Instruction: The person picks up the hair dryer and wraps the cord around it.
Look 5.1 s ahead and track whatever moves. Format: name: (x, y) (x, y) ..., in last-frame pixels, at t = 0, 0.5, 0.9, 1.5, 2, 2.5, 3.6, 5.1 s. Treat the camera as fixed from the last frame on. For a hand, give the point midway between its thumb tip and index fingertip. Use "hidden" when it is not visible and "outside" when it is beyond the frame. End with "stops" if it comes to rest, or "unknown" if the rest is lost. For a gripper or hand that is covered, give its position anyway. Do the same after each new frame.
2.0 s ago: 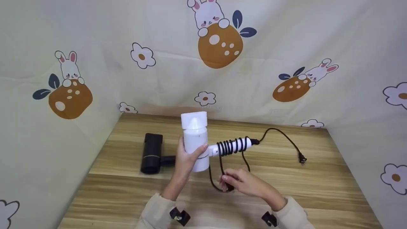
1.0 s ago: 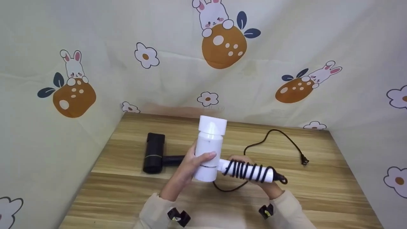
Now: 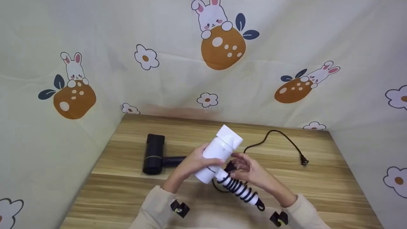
white hair dryer: (215, 162) (218, 161) (228, 158) (293, 139) (321, 146) (312, 146) stops
left hand: (218, 156) (219, 155) (217, 149) (217, 166) (216, 168) (216, 170) (213, 172) (151, 155)
right hand: (228, 167) (224, 174) (236, 169) (297, 152) (322, 157) (312, 155) (307, 152) (247, 168)

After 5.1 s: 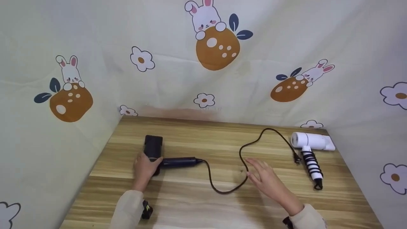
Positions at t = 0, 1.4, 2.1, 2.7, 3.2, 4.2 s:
black hair dryer: (155, 159) (181, 150) (185, 147) (184, 146) (190, 153) (192, 153)
left hand: (149, 157) (176, 145) (181, 144) (180, 141) (187, 146) (189, 148)
right hand: (244, 168) (244, 165) (247, 158) (219, 170) unknown

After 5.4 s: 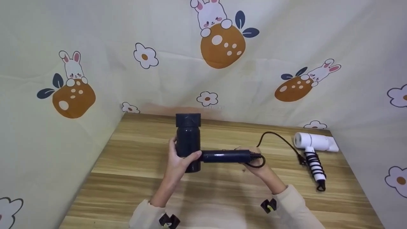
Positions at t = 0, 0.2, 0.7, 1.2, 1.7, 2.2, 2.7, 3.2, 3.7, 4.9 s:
left hand: (187, 145) (190, 146) (193, 149) (182, 143) (180, 143) (185, 147) (191, 153) (190, 151) (182, 143) (188, 144)
right hand: (231, 158) (229, 158) (237, 158) (230, 161) (230, 165) (229, 164) (236, 164) (242, 159) (232, 177) (227, 163)

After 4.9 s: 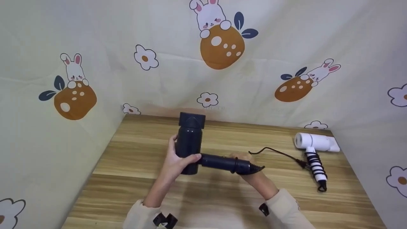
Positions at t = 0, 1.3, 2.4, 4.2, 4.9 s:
black hair dryer: (191, 153) (187, 153) (197, 161) (193, 152) (194, 157)
left hand: (188, 145) (183, 145) (195, 155) (190, 145) (193, 150)
right hand: (227, 164) (221, 178) (237, 174) (224, 159) (233, 148)

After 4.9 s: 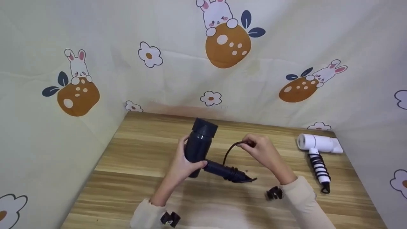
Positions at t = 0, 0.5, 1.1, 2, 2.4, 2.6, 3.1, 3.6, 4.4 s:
black hair dryer: (198, 156) (190, 151) (184, 146) (191, 149) (193, 152) (195, 155) (199, 157) (192, 151) (184, 144)
left hand: (196, 150) (187, 145) (179, 141) (186, 143) (189, 145) (193, 147) (197, 150) (190, 145) (179, 137)
right hand: (237, 148) (241, 145) (218, 180) (222, 156) (224, 159) (225, 158) (234, 157) (233, 160) (225, 184)

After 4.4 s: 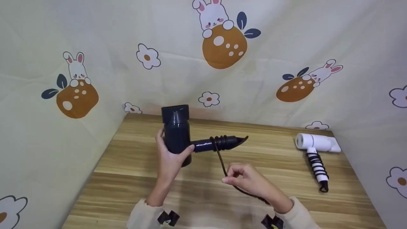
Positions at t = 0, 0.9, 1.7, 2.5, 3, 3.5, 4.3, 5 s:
black hair dryer: (182, 144) (198, 155) (204, 163) (192, 152) (195, 154) (202, 160) (209, 167) (208, 164)
left hand: (177, 138) (195, 147) (203, 156) (189, 146) (190, 146) (198, 151) (208, 159) (205, 156)
right hand: (223, 183) (224, 164) (236, 163) (222, 183) (214, 184) (225, 164) (237, 173) (225, 177)

